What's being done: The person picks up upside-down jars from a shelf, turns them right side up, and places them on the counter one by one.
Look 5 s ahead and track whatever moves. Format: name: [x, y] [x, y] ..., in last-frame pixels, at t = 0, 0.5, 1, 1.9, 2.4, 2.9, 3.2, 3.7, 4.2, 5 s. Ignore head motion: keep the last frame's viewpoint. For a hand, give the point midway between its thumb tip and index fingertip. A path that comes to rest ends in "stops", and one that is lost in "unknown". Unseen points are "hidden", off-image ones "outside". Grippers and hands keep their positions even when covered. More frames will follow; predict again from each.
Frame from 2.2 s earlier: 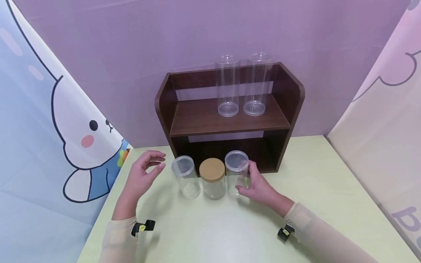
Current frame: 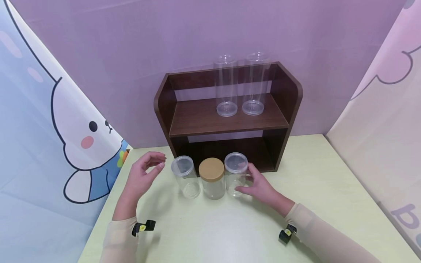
left hand: [162, 160] [162, 160] [161, 160] [162, 161] [162, 160] [162, 160] [166, 161] [186, 156] [201, 128] [217, 94]
right hand: [236, 178] [237, 178] [251, 173] [288, 143] [284, 138] stops

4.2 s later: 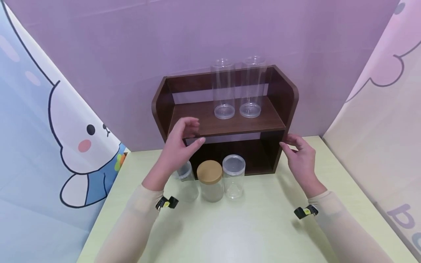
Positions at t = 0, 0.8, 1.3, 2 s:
left hand: [199, 130] [215, 96] [220, 93] [221, 93]

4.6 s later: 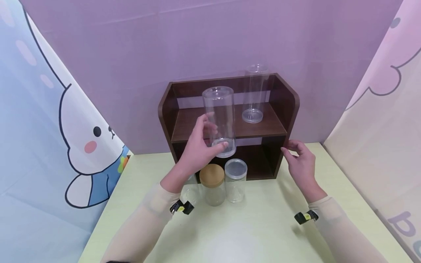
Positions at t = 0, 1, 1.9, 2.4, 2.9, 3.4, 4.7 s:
clear plastic jar with clear lid: [220, 123] [224, 150] [228, 175] [229, 179] [231, 181] [233, 183] [239, 189]
left hand: [219, 128] [221, 156] [226, 182] [227, 188] [227, 189] [228, 192] [232, 196]
right hand: [283, 146] [283, 146] [283, 146] [283, 146] [285, 147] [264, 155] [239, 172]

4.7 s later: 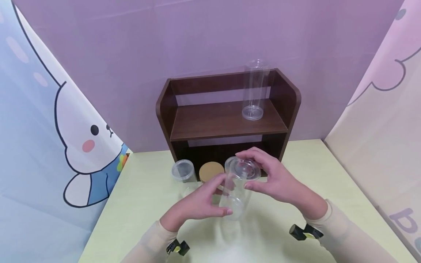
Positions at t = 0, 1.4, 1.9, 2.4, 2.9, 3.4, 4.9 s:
clear plastic jar with clear lid: [239, 188] [238, 176] [234, 172] [231, 170] [229, 171] [228, 172] [220, 179]
left hand: [233, 195] [221, 185] [213, 176] [208, 170] [204, 167] [201, 164] [201, 163]
right hand: [239, 172] [259, 156] [259, 159] [257, 165] [254, 171] [253, 177] [240, 195]

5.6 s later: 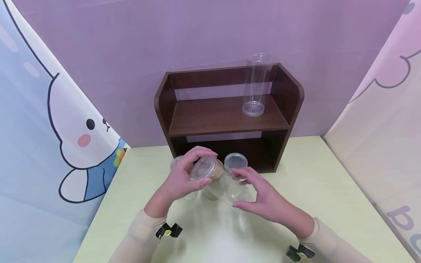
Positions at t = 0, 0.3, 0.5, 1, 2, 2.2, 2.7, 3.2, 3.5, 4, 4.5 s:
clear plastic jar with clear lid: [222, 182] [222, 183] [222, 184] [222, 184] [235, 181] [236, 181] [242, 181] [246, 181] [247, 181] [249, 180] [254, 177]
left hand: [212, 169] [214, 170] [215, 171] [218, 172] [209, 169] [203, 168] [188, 159] [166, 139] [161, 131] [161, 124] [162, 123]
right hand: [231, 188] [230, 189] [230, 190] [230, 192] [239, 188] [241, 187] [247, 188] [251, 188] [253, 188] [254, 187] [258, 185]

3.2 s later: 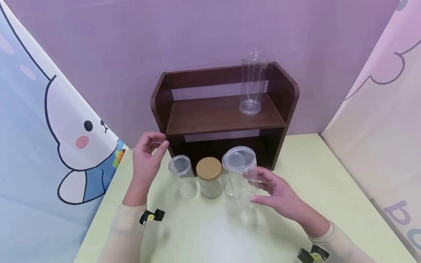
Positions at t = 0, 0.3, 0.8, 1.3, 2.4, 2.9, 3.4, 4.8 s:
clear plastic jar with clear lid: [243, 179] [244, 179] [246, 178] [251, 175] [262, 164] [259, 167] [255, 169] [255, 172]
left hand: [164, 139] [158, 131] [158, 124] stops
right hand: [248, 186] [250, 186] [251, 185] [255, 183] [265, 168] [262, 171] [258, 174] [257, 178]

